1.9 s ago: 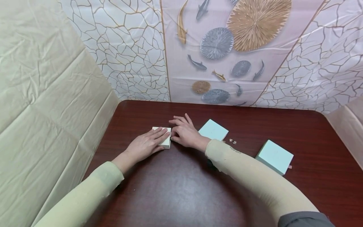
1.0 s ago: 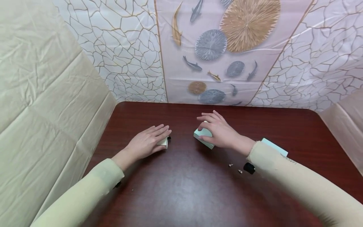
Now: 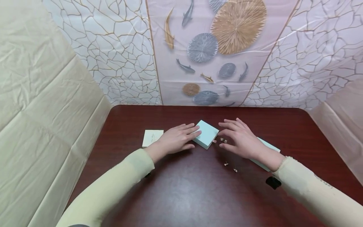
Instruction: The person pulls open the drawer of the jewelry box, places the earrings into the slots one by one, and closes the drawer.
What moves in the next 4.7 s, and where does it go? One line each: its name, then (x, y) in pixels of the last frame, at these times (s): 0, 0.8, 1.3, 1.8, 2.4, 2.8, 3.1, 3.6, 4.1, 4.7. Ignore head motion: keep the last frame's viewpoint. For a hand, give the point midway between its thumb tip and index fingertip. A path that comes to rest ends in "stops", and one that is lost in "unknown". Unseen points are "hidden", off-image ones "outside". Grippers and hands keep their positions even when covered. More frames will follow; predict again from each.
light blue drawer jewelry box: (205, 134) (206, 133) (206, 133) (204, 133) (198, 136) (194, 137) stops
left hand: (201, 139) (213, 140) (214, 140) (213, 141) (210, 142) (207, 142) stops
right hand: (223, 140) (226, 146) (225, 146) (223, 144) (218, 141) (216, 140) (214, 139) stops

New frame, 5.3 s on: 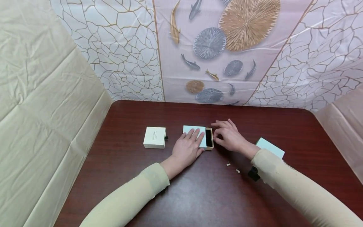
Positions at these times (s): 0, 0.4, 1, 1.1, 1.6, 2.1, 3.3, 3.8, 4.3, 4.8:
small flower stud earring: (225, 139) (225, 139) (225, 139) (225, 139) (225, 139) (224, 139) (217, 135) (212, 134) (210, 136) (209, 135)
right hand: (219, 139) (221, 140) (222, 139) (222, 136) (228, 135) (228, 139) (221, 133) (217, 133) (215, 134) (213, 134)

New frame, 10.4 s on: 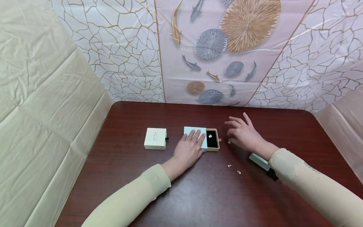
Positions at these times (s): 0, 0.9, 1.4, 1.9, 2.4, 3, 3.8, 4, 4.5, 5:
small flower stud earring: (229, 143) (229, 142) (229, 142) (228, 142) (225, 140) (221, 139) (215, 140) (213, 141) stops
right hand: (232, 138) (233, 142) (232, 142) (232, 141) (229, 138) (223, 136) (217, 138) (216, 140) stops

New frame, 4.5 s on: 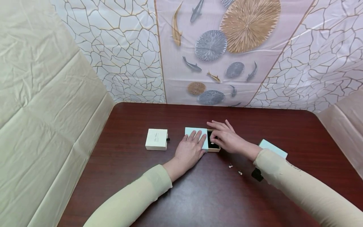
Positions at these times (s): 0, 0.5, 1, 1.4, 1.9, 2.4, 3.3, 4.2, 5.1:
right hand: (216, 141) (215, 141) (215, 141) (216, 141) (220, 138) (225, 138) (225, 141) (221, 141) (214, 142)

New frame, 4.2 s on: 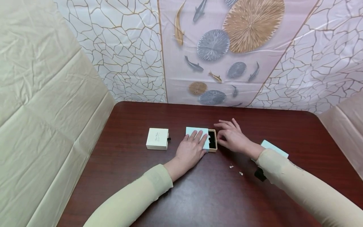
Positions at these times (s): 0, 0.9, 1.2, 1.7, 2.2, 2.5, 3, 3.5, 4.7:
mint green drawer jewelry box: (272, 153) (272, 153) (272, 153) (272, 153) (272, 153) (272, 153) (272, 153) (281, 161) (266, 152)
right hand: (222, 141) (215, 142) (215, 141) (218, 141) (234, 141) (245, 143) (259, 149) (266, 155) (253, 150)

